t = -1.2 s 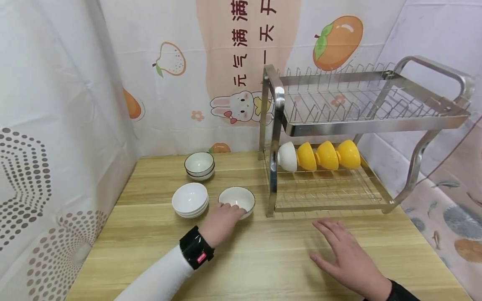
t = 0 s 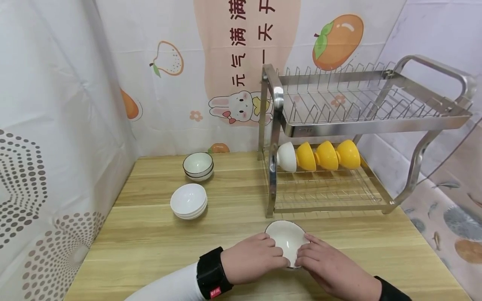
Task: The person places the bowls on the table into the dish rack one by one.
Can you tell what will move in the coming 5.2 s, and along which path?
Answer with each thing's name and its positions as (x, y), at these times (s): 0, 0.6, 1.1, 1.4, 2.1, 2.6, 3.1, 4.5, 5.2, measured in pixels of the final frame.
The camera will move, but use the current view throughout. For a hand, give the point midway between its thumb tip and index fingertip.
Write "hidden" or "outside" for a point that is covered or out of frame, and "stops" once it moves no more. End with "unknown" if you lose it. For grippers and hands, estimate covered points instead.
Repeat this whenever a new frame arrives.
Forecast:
white bowl with thin brown rim: (286, 241) (289, 236) (301, 212) (301, 184) (279, 165) (278, 160) stops
left hand: (285, 269) (288, 259) (293, 247) (300, 253) (303, 250) (301, 250) (299, 250) (296, 253) (282, 244)
right hand: (305, 271) (308, 264) (317, 226) (313, 192) (287, 170) (286, 162) (285, 159) (287, 163) (301, 180)

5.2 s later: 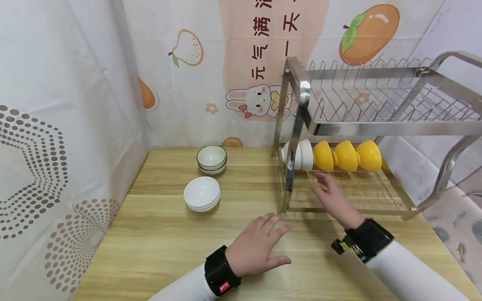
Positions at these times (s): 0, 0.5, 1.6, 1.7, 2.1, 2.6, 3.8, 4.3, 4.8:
plain white bowl: (202, 192) (202, 192) (202, 190) (202, 190) (203, 190) (204, 180) (297, 230) (339, 207) (394, 187)
left hand: (297, 245) (282, 236) (218, 202) (217, 205) (217, 203) (220, 196) (297, 258) (321, 242) (330, 254)
right hand: (318, 179) (327, 227) (336, 239) (336, 239) (337, 240) (334, 240) (318, 257) (361, 222) (411, 201)

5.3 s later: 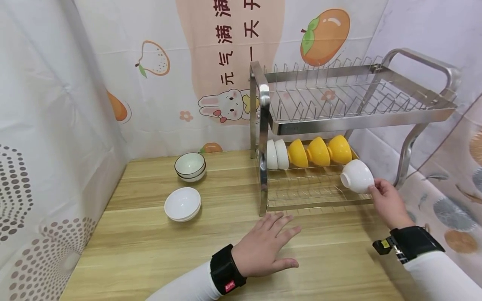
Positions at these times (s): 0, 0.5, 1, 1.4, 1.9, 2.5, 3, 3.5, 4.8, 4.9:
plain white bowl: (182, 203) (182, 203) (182, 203) (182, 203) (182, 203) (182, 203) (174, 204) (174, 203) (268, 242) (270, 240)
left hand: (305, 248) (303, 248) (294, 242) (274, 232) (257, 230) (198, 209) (196, 217) (197, 211) (275, 268) (277, 267)
right hand: (376, 185) (375, 186) (380, 182) (335, 202) (308, 229) (311, 232) (308, 233) (309, 233) (292, 264) (294, 263)

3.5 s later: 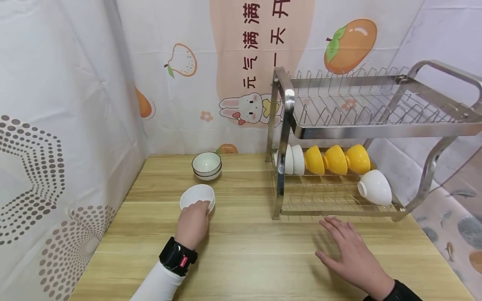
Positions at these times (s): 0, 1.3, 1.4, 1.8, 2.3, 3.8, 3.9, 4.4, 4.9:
plain white bowl: (197, 196) (286, 241) (288, 240) (298, 230) (338, 195) (351, 187) stops
left hand: (212, 208) (288, 272) (289, 271) (301, 256) (313, 256) (323, 258) (324, 258) (320, 256) (302, 249)
right hand: (324, 240) (306, 268) (308, 268) (316, 256) (357, 211) (368, 200) (368, 199) (373, 199) (341, 227)

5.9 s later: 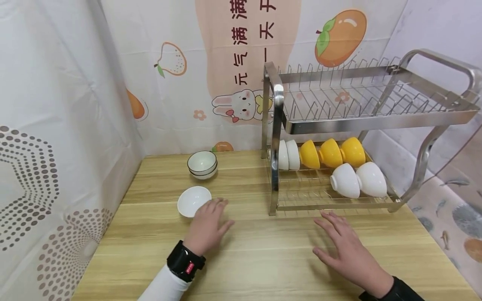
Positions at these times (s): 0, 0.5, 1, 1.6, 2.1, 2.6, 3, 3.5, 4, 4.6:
plain white bowl: (194, 201) (194, 199) (200, 200) (261, 221) (286, 238) (288, 234) (293, 224) (321, 186) (322, 182) (320, 181)
left hand: (235, 212) (211, 212) (216, 214) (267, 249) (287, 268) (287, 263) (295, 243) (299, 249) unknown
right hand: (320, 237) (319, 238) (317, 238) (307, 244) (302, 268) (302, 264) (310, 238) (338, 197) (339, 191) (334, 192)

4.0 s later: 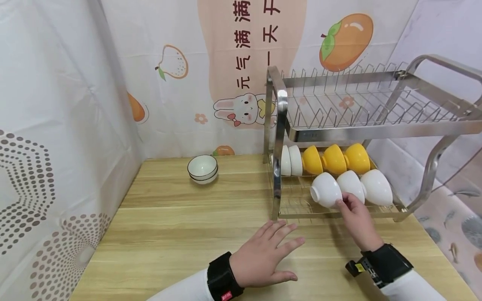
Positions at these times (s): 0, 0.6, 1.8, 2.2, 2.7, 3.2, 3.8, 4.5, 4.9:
pale green bowl with dark rim: (203, 167) (203, 167) (203, 167) (203, 167) (203, 167) (202, 165) (202, 164) (214, 183) (256, 233)
right hand: (343, 199) (338, 200) (321, 237) (313, 249) (321, 253) (326, 254) (322, 253) (316, 257) (294, 262)

